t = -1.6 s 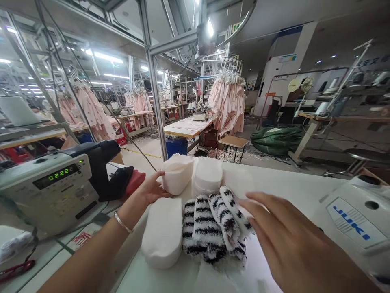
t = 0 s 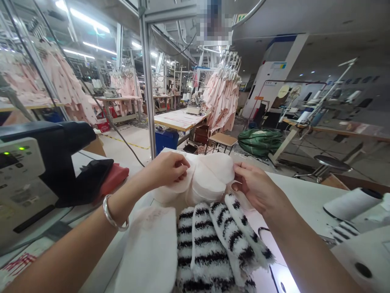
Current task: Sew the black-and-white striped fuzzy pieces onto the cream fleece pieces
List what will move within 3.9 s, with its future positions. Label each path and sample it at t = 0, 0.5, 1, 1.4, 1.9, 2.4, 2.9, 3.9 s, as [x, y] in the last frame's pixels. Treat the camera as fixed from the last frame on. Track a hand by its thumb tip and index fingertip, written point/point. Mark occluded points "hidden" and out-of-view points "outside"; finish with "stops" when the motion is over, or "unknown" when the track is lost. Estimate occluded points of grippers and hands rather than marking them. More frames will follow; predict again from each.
stack of cream fleece pieces: [208, 187] hidden hidden hidden hidden hidden hidden [194, 183]
rounded cream fleece piece: [216, 168] [203, 172] [239, 197] [244, 209] [255, 206] [272, 220] [272, 225] hidden
left hand: [186, 169]/[190, 172] [203, 154]/[212, 161] [234, 186]/[251, 179] [214, 154]/[244, 176] [234, 154]/[285, 191] [268, 199]/[261, 173] [246, 181]/[244, 182] [173, 170]/[178, 165]
right hand: [228, 161]/[225, 167] [222, 199]/[204, 185] [273, 189]/[281, 161] [292, 192]/[295, 166] [252, 221]/[263, 196] [309, 206]/[273, 185] [311, 203]/[283, 190] [192, 187]/[198, 176]

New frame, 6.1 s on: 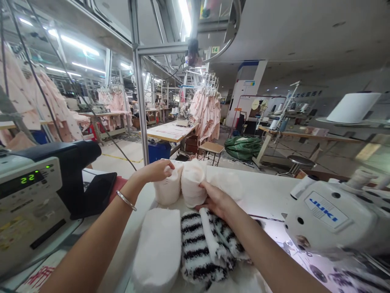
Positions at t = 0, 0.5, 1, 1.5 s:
bunch of striped fuzzy pieces: [225, 240] [225, 240] [225, 240] [223, 231]
left hand: [174, 174]/[174, 170] [174, 168]/[177, 166] [172, 169]/[173, 166] [185, 164]/[185, 160]
right hand: [194, 180]/[196, 179] [202, 169]/[203, 163] [223, 170]/[219, 166] [239, 221]/[230, 226]

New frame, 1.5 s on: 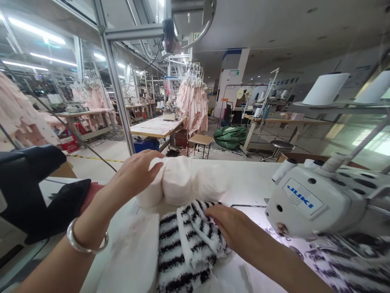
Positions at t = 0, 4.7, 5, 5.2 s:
small stack of cream fleece pieces: hidden outside [226, 285] [184, 176]
bunch of striped fuzzy pieces: [204, 230] [213, 242] stops

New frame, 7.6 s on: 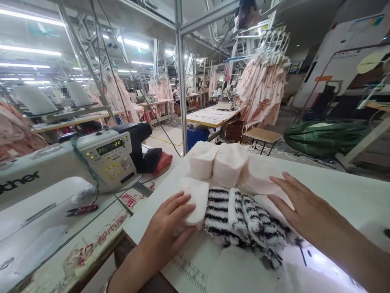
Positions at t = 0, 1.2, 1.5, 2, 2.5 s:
bunch of striped fuzzy pieces: [256, 224] [256, 224] [248, 218] [242, 212] [249, 184]
left hand: [189, 223]/[193, 206] [188, 219]/[190, 206] [176, 194]/[178, 196] [170, 190]/[174, 195] [171, 194]/[177, 196]
right hand: [272, 192]/[269, 180] [267, 235]/[268, 205] [248, 232]/[249, 199] [256, 231]/[243, 204] [258, 206]/[246, 176]

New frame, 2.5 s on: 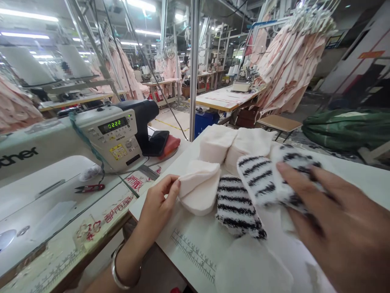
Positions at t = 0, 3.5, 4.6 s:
single cream fleece piece: [251, 267] [240, 276] [225, 235]
left hand: [180, 181]/[186, 183] outside unknown

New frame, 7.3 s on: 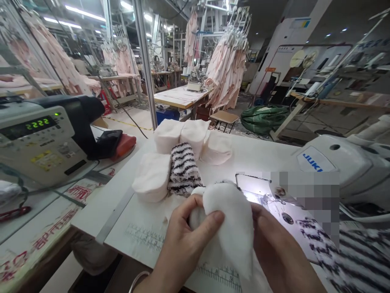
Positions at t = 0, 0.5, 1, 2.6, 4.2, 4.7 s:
striped fuzzy piece with white backing: [198, 213] [202, 224] [177, 230] hidden hidden hidden
striped fuzzy piece with white backing: [230, 228] [236, 244] [203, 235] hidden hidden hidden
striped fuzzy piece with white backing: [185, 167] [185, 167] [183, 167] [228, 231] hidden hidden
striped fuzzy piece with white backing: hidden hidden hidden [186, 175] [191, 148] [223, 180]
left hand: [223, 209]/[218, 213] [220, 215]/[215, 232] [191, 207]/[191, 206] unknown
right hand: [256, 213]/[238, 202] [244, 215]/[246, 237] [193, 174]/[188, 163] [240, 248]/[238, 251] [203, 146]/[198, 146] [250, 182]/[242, 174]

